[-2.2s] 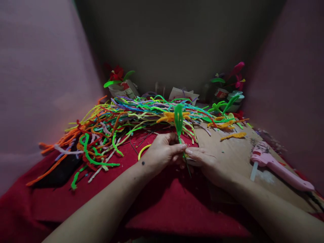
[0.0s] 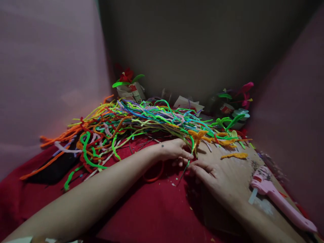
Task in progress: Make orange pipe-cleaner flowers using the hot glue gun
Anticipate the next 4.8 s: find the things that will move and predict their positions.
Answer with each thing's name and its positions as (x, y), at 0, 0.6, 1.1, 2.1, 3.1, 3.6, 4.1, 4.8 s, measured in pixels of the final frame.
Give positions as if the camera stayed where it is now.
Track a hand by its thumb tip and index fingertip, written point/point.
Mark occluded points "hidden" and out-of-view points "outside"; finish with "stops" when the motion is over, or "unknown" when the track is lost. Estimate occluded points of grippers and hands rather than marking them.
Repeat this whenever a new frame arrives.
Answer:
orange pipe-cleaner flower with green leaf: (195, 143) (197, 144) (199, 146) (200, 144) (200, 146) (201, 148) (205, 150) (208, 149)
red and yellow scissors: (158, 169) (157, 160) (158, 198) (170, 199) (164, 201) (156, 179) (150, 164) (152, 164)
yellow and white tape roll: hidden hidden hidden (203, 175) (205, 174) (207, 174) (209, 175) (213, 177)
left hand: (196, 158)/(194, 159) (150, 167)/(155, 160) (166, 223)/(173, 195) (176, 220)/(179, 213) (171, 218)/(174, 212) unknown
right hand: (192, 166)/(188, 174) (193, 168)/(192, 175) (196, 170)/(193, 171) (197, 166)/(195, 178) (200, 170)/(192, 172) (202, 164)/(191, 166) (206, 163)/(194, 165) (207, 169)/(198, 169)

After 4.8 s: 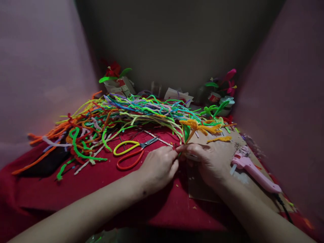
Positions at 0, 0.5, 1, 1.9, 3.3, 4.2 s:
orange pipe-cleaner flower with green leaf: (190, 133) (186, 131) (188, 132) (185, 133) (187, 130) (177, 127)
yellow and white tape roll: (192, 157) (194, 154) (190, 156) (185, 156) hidden hidden
left hand: (176, 161)/(178, 164) (175, 148)/(173, 154) (186, 148)/(185, 145) (175, 153)/(180, 156) (179, 148)/(177, 151) (176, 133)/(176, 129)
right hand: (188, 150)/(180, 151) (194, 146)/(186, 148) (189, 149)/(181, 154) (183, 152)/(178, 152) (182, 160)/(183, 159) (172, 146)/(171, 152)

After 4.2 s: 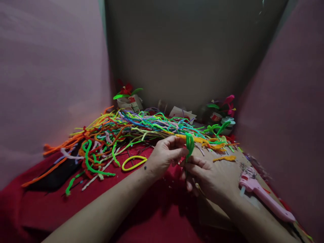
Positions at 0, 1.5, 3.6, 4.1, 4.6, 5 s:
orange pipe-cleaner flower with green leaf: (189, 145) (198, 147) (209, 128) stops
left hand: (189, 151)/(188, 147) (190, 162)/(199, 145) (186, 170)/(186, 171) (182, 170)/(184, 168) (154, 143)/(155, 144) (149, 147)/(151, 150)
right hand: (184, 164)/(182, 169) (195, 154)/(193, 162) unknown

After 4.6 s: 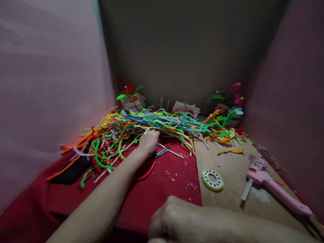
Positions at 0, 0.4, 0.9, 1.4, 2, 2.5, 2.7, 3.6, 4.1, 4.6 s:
wire stem with white stamens: (163, 139) (163, 139) (163, 139) (167, 144) (158, 128) (185, 145) (187, 147) (183, 159) (186, 163) (187, 161)
left hand: (156, 138)/(158, 140) (152, 143)/(154, 145) (158, 143)/(158, 143) (165, 144)/(164, 147) (160, 130)/(161, 132) (185, 148)/(184, 152) (186, 150)/(186, 154) (185, 145)/(183, 150) stops
right hand: outside (149, 219)/(151, 234) (148, 224)/(157, 235) (149, 223)/(158, 234) (154, 196)/(157, 210) (187, 146)/(186, 148) (188, 146)/(188, 149) (186, 149)/(184, 151) (186, 150)/(185, 155) (186, 151)/(184, 152)

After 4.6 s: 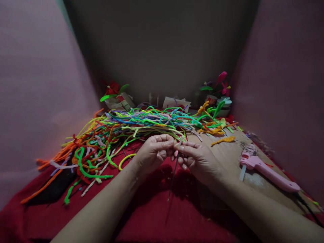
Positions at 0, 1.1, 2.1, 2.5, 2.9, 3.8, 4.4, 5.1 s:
wire stem with white stamens: (177, 160) (179, 147) (180, 142) (182, 142) (182, 141) (182, 137) (174, 153) (177, 151)
left hand: (176, 142)/(175, 147) (184, 155)/(180, 150) (181, 150)/(178, 156) (180, 150)/(178, 155) (178, 149)/(182, 140) (179, 148)/(184, 137) (177, 143)/(178, 145) (179, 151)/(182, 144)
right hand: (177, 147)/(176, 149) (185, 138)/(185, 141) (189, 137)/(186, 137) (191, 138)/(190, 138) (186, 137)/(186, 140) (186, 139)/(186, 137) (180, 145)/(181, 146) (180, 148)/(180, 147)

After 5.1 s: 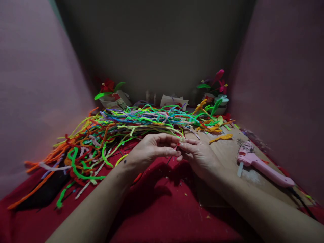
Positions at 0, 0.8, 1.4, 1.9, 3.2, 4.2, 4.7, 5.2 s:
wire stem with white stamens: (175, 150) (173, 152) (175, 143) (175, 144) (175, 145) (175, 149) (173, 150) (175, 152)
left hand: (177, 150)/(180, 142) (182, 145)/(179, 156) (175, 143)/(176, 147) (179, 141)/(175, 150) (179, 144)/(178, 152) (183, 147)/(182, 153) (181, 148)/(183, 156) (181, 147)/(182, 159)
right hand: (177, 146)/(178, 146) (179, 145)/(178, 147) (178, 143)/(178, 144) (179, 142)/(180, 145) (180, 144)/(181, 144) (183, 143)/(185, 142) (180, 144)/(182, 142) (181, 146)/(185, 143)

